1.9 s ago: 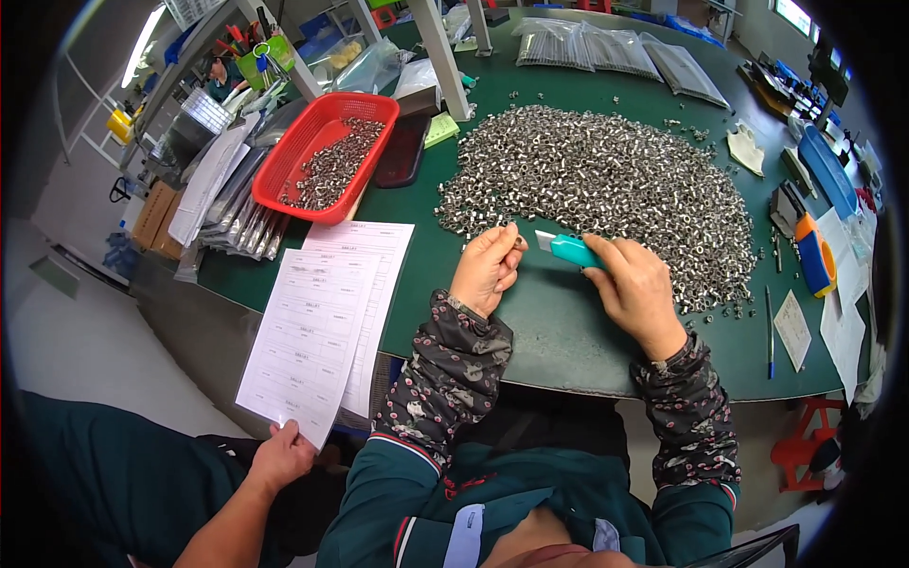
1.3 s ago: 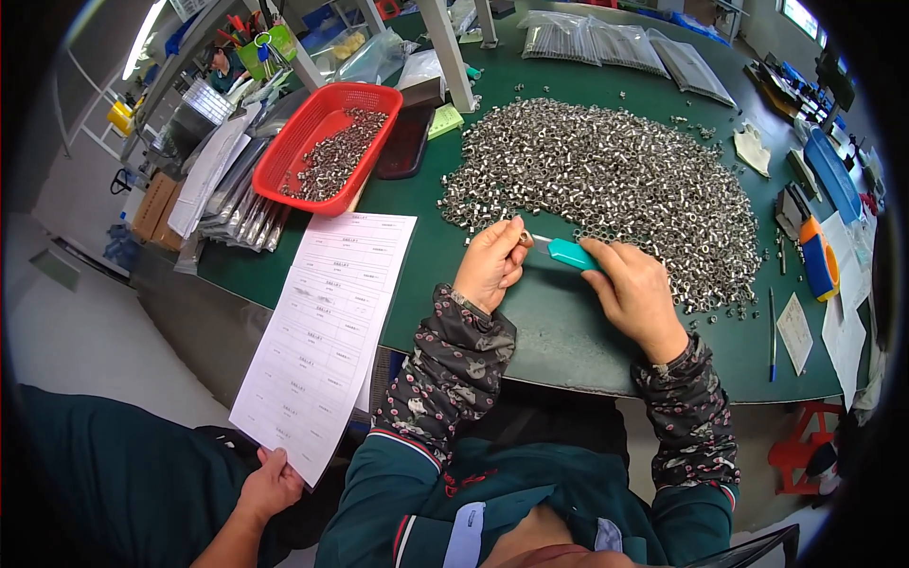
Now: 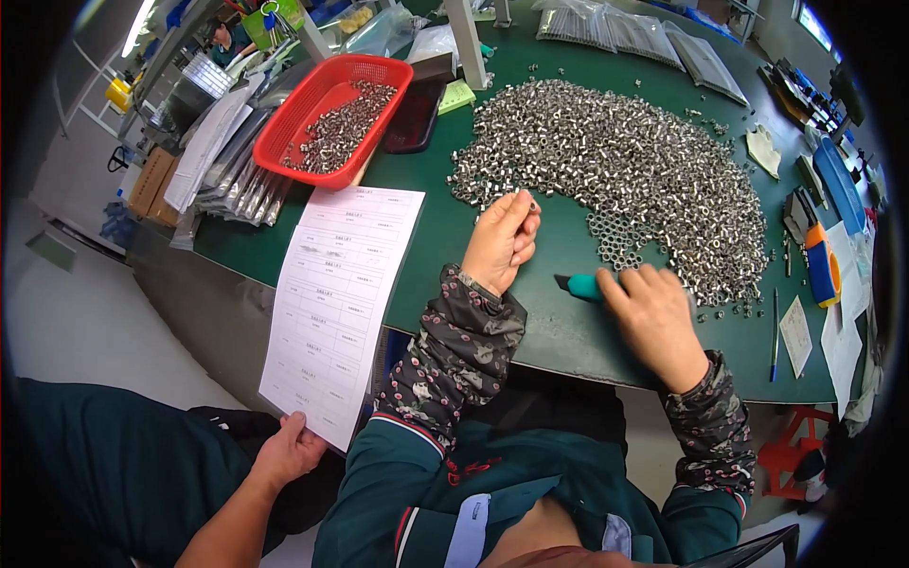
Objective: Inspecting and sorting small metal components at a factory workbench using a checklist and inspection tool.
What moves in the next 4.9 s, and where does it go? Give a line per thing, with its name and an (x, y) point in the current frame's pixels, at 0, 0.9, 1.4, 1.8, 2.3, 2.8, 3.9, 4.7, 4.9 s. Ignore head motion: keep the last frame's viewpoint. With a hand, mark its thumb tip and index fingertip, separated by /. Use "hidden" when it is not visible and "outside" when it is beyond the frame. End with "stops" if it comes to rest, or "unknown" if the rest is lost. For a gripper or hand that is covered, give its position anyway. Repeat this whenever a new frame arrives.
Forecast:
teal utility knife: (588, 287) (676, 219) (681, 217) (675, 226) (639, 224) (610, 245) (606, 244) hidden hidden
small metal ring: (533, 207) hidden hidden hidden hidden (561, 215) hidden hidden hidden
left hand: (523, 195)/(534, 213) (536, 200)/(535, 207) (572, 241)/(568, 233) (588, 259)/(586, 246) (564, 227)/(564, 217) (551, 212)/(560, 211) (555, 215)/(560, 220) stops
right hand: (622, 298)/(610, 273) (696, 195)/(661, 173) (691, 202)/(668, 197) (680, 213)/(661, 207) (643, 240)/(643, 222) (622, 264)/(623, 235) (619, 266)/(622, 233) unknown

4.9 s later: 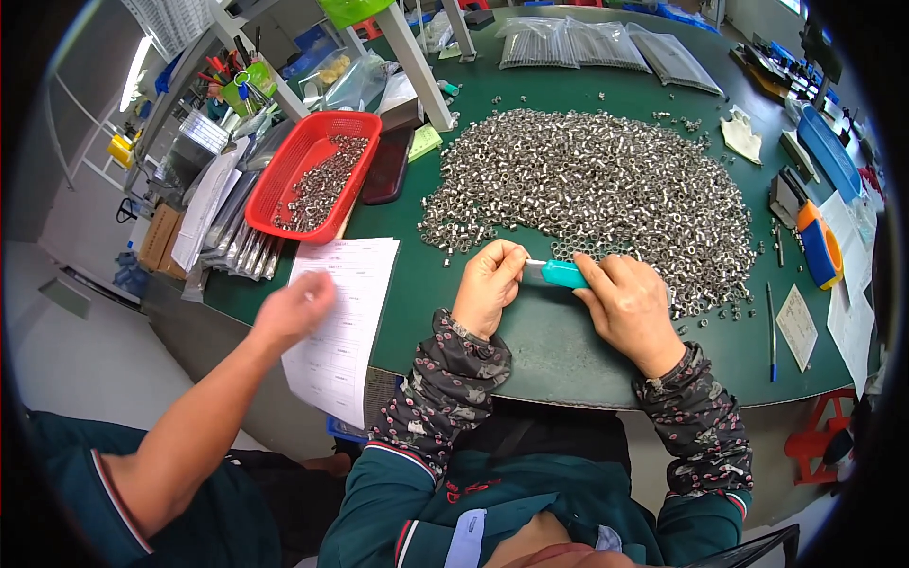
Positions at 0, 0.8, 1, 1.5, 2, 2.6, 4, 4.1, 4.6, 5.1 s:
teal utility knife: hidden (569, 277) (569, 279) (578, 273) (689, 151) (612, 191) (587, 339) (586, 337) (588, 333) (595, 330)
left hand: (520, 250)/(525, 261) (521, 252)/(523, 271) (522, 253)/(520, 274) (512, 249)/(517, 270) (463, 310)/(473, 325) (461, 317)/(471, 331) (476, 305)/(484, 322) stops

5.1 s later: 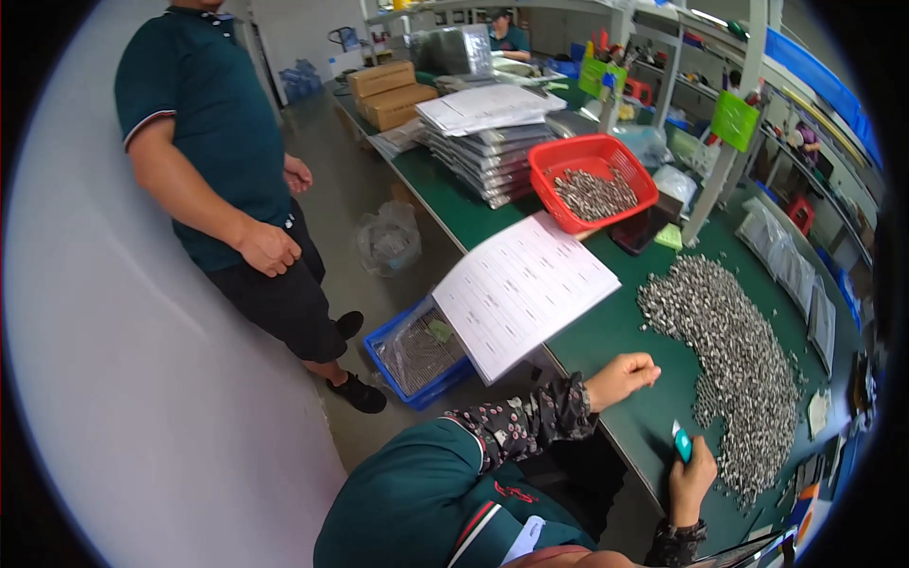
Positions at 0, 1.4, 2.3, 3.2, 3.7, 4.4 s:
teal utility knife: (683, 446) (710, 417) (689, 416) (695, 388) (684, 392) (683, 393)
left hand: (660, 371)/(650, 386) (658, 378)/(649, 390) (657, 373)/(650, 385) (666, 341)/(673, 341) (666, 344)/(671, 350) (668, 349)/(665, 361)
right hand: (690, 457)/(695, 446) (684, 421)/(685, 419) (665, 421)/(671, 412) (692, 404)/(707, 390) (684, 411)/(697, 398) (685, 412)/(698, 398)

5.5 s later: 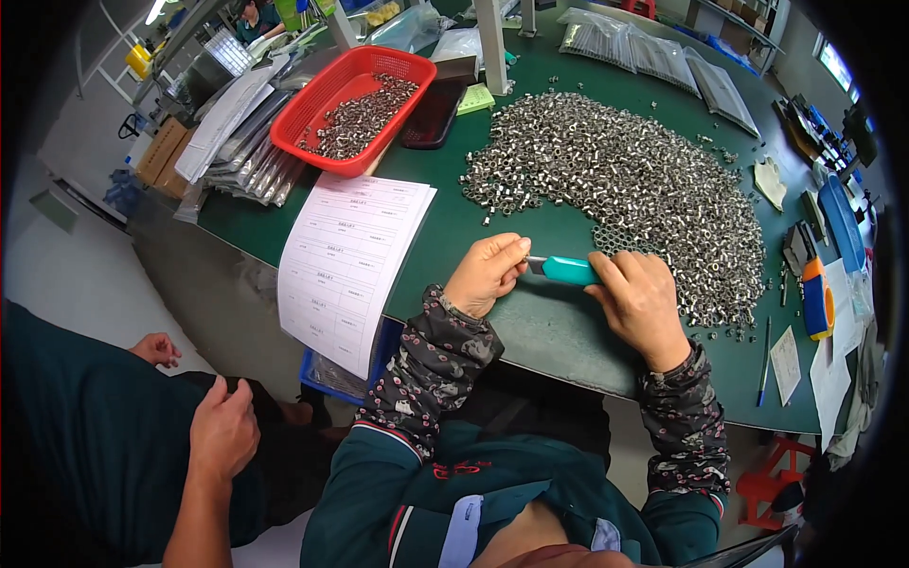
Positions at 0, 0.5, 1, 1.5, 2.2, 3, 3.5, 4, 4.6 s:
teal utility knife: (572, 270) (578, 265) (586, 255) (573, 263) (569, 261) (571, 257) (589, 268) (585, 279) (649, 276)
small metal ring: (525, 258) (530, 263) (528, 246) (524, 238) (524, 242) (524, 241) hidden hidden hidden
left hand: (523, 240)/(523, 260) (532, 247)/(526, 267) (522, 238)/(527, 248) (517, 237)/(521, 227) (519, 240)/(524, 234) (517, 238)/(526, 235) (510, 231)/(518, 229) (551, 271)/(556, 269) (535, 261)/(548, 267)
right hand: (595, 290)/(601, 264) (606, 277)/(608, 254) (611, 273)/(612, 246) (589, 281)/(592, 264) (585, 281)/(592, 263) (590, 277)/(596, 250) (613, 287)/(614, 260) (570, 302)/(594, 280) (638, 284)/(648, 279)

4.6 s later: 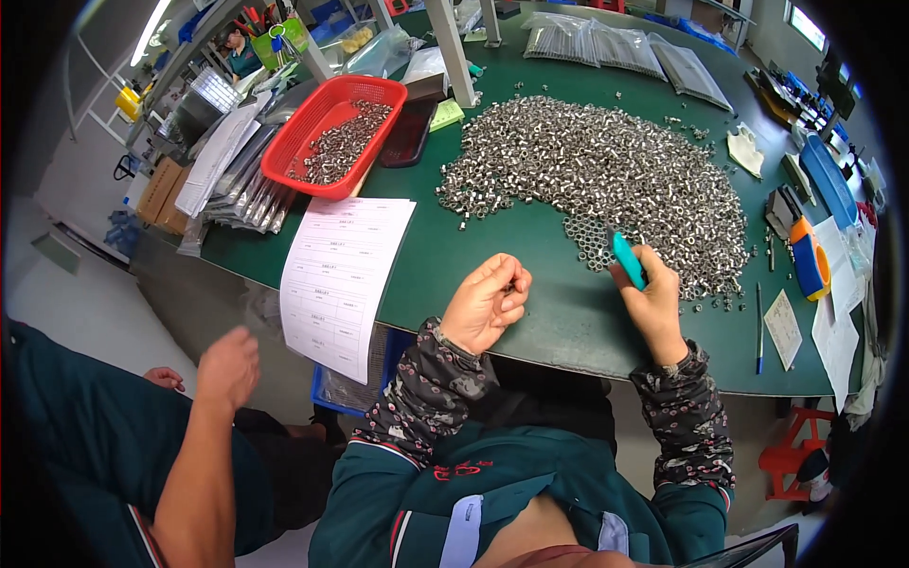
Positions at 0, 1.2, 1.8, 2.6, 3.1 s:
teal utility knife: (628, 261) (574, 253) (544, 261) (543, 258) (552, 249)
left hand: (509, 262)/(523, 266) (493, 237)/(501, 230) (485, 234)/(495, 229) stops
right hand: (617, 271)/(627, 265) (581, 274)/(594, 251) (561, 278)/(563, 255) (565, 276)/(568, 249) (571, 272)/(575, 242)

